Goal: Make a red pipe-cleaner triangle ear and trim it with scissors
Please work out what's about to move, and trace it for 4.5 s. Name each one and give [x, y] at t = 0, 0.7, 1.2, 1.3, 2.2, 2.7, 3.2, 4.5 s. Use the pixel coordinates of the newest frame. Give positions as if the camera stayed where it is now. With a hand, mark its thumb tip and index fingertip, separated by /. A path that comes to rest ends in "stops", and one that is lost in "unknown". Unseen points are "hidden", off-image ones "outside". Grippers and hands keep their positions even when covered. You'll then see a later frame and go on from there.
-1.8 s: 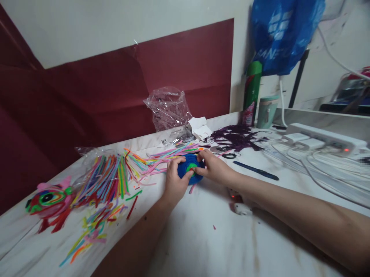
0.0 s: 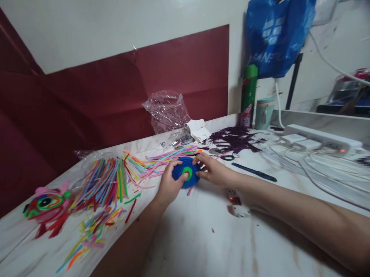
clear ball half wrapped in blue pipe cleaners: [187, 172] [186, 171] [186, 172] [185, 172] [184, 172] [184, 176] [188, 179] [184, 176]
left hand: [186, 174]/[182, 164] [182, 171]/[182, 163] [185, 172]/[181, 164] [183, 170]/[180, 163] [177, 170]/[176, 164] [181, 177]/[174, 164] unknown
right hand: [199, 174]/[195, 167] [200, 174]/[194, 166] [199, 175]/[193, 167] [199, 174]/[193, 166] [200, 173]/[192, 168] [197, 165]/[193, 162] [198, 168]/[194, 167] [192, 168]/[189, 162]

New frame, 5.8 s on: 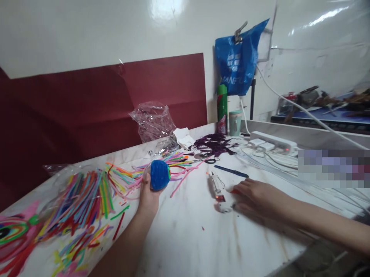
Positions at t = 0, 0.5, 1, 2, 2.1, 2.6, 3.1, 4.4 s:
clear ball half wrapped in blue pipe cleaners: [158, 175] [157, 176] [166, 179] [163, 196] [164, 196] [164, 199] [149, 188] [165, 191]
white hot glue gun: [221, 195] [218, 173] [221, 177] stops
left hand: [149, 174]/[150, 167] [157, 177]/[145, 171] [162, 189]/[149, 178] [167, 211]/[154, 184] [166, 212]/[152, 184] [166, 219]/[154, 188] [146, 192]/[139, 181] [157, 195]/[152, 182]
right hand: [237, 201]/[234, 194] [220, 179]/[215, 174] [165, 186]/[167, 167] [169, 208]/[165, 180] [169, 206]/[165, 180] [170, 212]/[166, 182] [170, 192]/[172, 184] [171, 198]/[167, 176]

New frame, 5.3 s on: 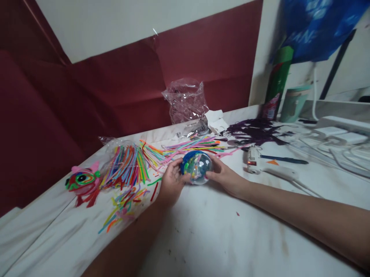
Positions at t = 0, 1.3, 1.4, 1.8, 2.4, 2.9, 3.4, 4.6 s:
clear ball half wrapped in blue pipe cleaners: [197, 167] [195, 166] [195, 168] [185, 163] [172, 164] [181, 171] [189, 167] [196, 168]
left hand: [191, 176]/[183, 161] [196, 180]/[182, 160] [196, 179]/[182, 160] [175, 166]/[176, 154] [154, 161]/[175, 156] [161, 163]/[179, 159] [181, 167]/[177, 155] [184, 172]/[181, 164]
right hand: [206, 173]/[201, 154] [202, 183]/[203, 155] [202, 184]/[202, 156] [205, 179]/[199, 161] [205, 181]/[199, 174] [207, 186]/[197, 164] [202, 181]/[199, 158] [204, 172]/[200, 157]

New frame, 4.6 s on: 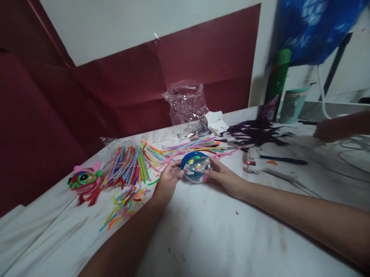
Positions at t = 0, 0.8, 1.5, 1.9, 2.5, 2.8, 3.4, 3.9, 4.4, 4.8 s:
clear ball half wrapped in blue pipe cleaners: [196, 167] [191, 168] [185, 143] [185, 170] [191, 177] [188, 172] [187, 143] stops
long red pipe cleaner: hidden hidden hidden hidden [195, 128] [193, 105] [198, 106] [198, 110] [172, 172] [162, 165]
left hand: [184, 171]/[181, 163] [194, 180]/[181, 158] [183, 145]/[174, 140] [184, 174]/[175, 161] [192, 189]/[183, 168] [190, 181]/[178, 165] [192, 149]/[179, 141] [182, 149]/[173, 144] [187, 169]/[189, 175] [175, 160]/[177, 166]
right hand: [204, 171]/[200, 157] [201, 180]/[199, 159] [205, 187]/[198, 189] [209, 147]/[210, 146] [213, 114]/[212, 117] [223, 109]/[223, 111] [219, 126]/[223, 129] [216, 136]/[219, 139] [192, 177]/[197, 182] [199, 165]/[199, 165]

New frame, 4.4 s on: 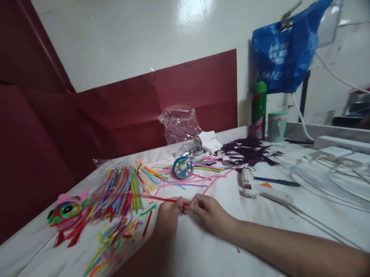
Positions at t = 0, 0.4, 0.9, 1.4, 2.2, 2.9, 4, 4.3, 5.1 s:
long red pipe cleaner: [166, 200] [156, 194] [177, 201] [189, 214] [190, 202] [186, 222] [185, 229] [184, 228] [177, 233]
left hand: [183, 196]/[185, 202] [170, 187]/[172, 193] [193, 206]/[195, 214] [192, 206]/[193, 213] [186, 203]/[186, 208] [189, 204]/[187, 209] [194, 212]/[193, 216] [189, 207]/[190, 214] [193, 213]/[190, 219]
right hand: [188, 206]/[193, 212] [194, 194]/[195, 193] [198, 184]/[202, 189] [194, 194]/[199, 198] [195, 207]/[199, 213] [189, 216]/[196, 224] [192, 199]/[196, 206] [195, 192]/[199, 199] [195, 197]/[197, 203]

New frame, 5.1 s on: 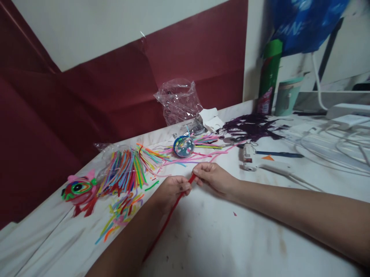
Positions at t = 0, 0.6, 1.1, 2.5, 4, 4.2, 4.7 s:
long red pipe cleaner: [176, 203] [177, 204] [177, 205] [181, 204] [178, 211] [181, 208] [194, 198]
left hand: [192, 185]/[189, 191] [191, 184]/[188, 191] [189, 179]/[191, 186] [185, 177]/[187, 179] [193, 182]/[193, 188] [192, 182]/[195, 190] [190, 180]/[191, 181]
right hand: [193, 171]/[196, 177] [194, 170]/[196, 173] [194, 168]/[197, 172] [196, 189]/[188, 190] [191, 175]/[194, 178] [191, 176]/[194, 180] [190, 171]/[194, 176]

